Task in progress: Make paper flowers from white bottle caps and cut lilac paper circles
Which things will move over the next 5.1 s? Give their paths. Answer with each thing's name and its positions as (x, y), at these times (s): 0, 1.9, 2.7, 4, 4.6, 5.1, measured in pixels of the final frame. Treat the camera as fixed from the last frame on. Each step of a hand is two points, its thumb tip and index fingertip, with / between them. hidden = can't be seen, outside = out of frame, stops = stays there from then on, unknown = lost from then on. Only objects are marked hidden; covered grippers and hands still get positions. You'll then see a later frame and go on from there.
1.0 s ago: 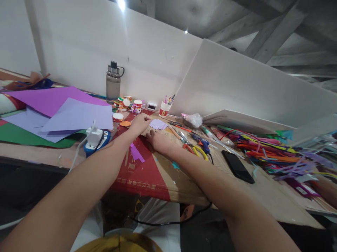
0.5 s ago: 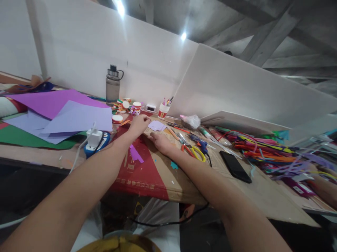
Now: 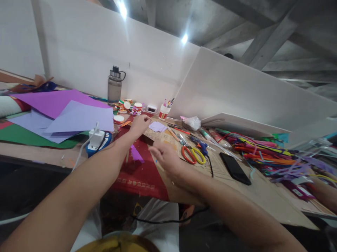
right hand: (147, 148)/(154, 157) (162, 147)/(159, 147) (144, 148)/(141, 151) (159, 146)/(155, 147) (163, 144)/(160, 145) (139, 196)/(132, 203)

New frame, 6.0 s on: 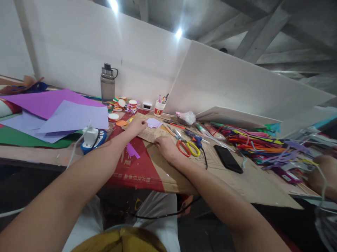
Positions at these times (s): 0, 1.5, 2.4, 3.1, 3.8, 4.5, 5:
left hand: (146, 124)/(146, 128) (146, 126)/(146, 128) (147, 127)/(148, 129) (163, 144)/(162, 145) (167, 148)/(165, 150) (168, 148)/(166, 151) (159, 134)/(158, 134)

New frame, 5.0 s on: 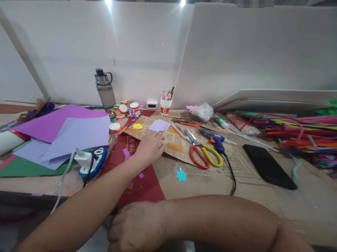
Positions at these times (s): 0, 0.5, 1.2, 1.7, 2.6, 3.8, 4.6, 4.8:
left hand: (165, 144)/(164, 142) (157, 144)/(154, 146) unknown
right hand: (121, 251)/outside outside/(121, 251) (120, 249)/(122, 250) (120, 249)/(122, 250) (124, 247)/outside (146, 248)/(142, 246) (156, 138)/(156, 134) (158, 142)/(160, 135)

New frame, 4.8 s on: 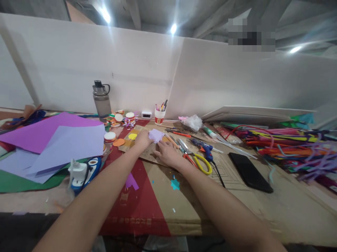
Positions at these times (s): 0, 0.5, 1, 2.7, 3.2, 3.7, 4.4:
red and yellow handled scissors: (193, 157) (193, 157) (193, 157) (193, 157) (188, 156) (185, 126) (168, 146)
stack of small lilac paper squares: (156, 136) (157, 134) (159, 130) (157, 136) stops
small lilac paper square: hidden hidden (159, 126) (144, 129) (142, 129) (141, 128) (146, 132)
left hand: (154, 141)/(151, 135) (153, 136)/(152, 133) (156, 129)/(152, 128) (147, 133)/(145, 129) (145, 132)/(142, 128) (145, 128)/(142, 124) (150, 127)/(147, 124)
right hand: (154, 151)/(156, 144) (156, 147)/(157, 140) (163, 136)/(162, 133) (174, 140)/(171, 143) (192, 160)/(192, 154) (172, 136)/(176, 125) (160, 148)/(160, 138)

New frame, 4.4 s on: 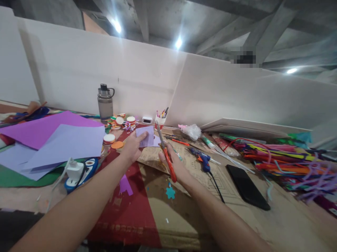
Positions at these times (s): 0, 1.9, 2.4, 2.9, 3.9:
small lilac paper square: (145, 137) (147, 137) (150, 140) stops
left hand: (150, 132)/(148, 129) (153, 133)/(148, 131) (156, 136)/(150, 133) (156, 136)/(152, 134) (158, 138)/(153, 135)
right hand: (158, 154)/(159, 144) (156, 156)/(156, 156) (156, 156)/(156, 151) (157, 156)/(156, 151) unknown

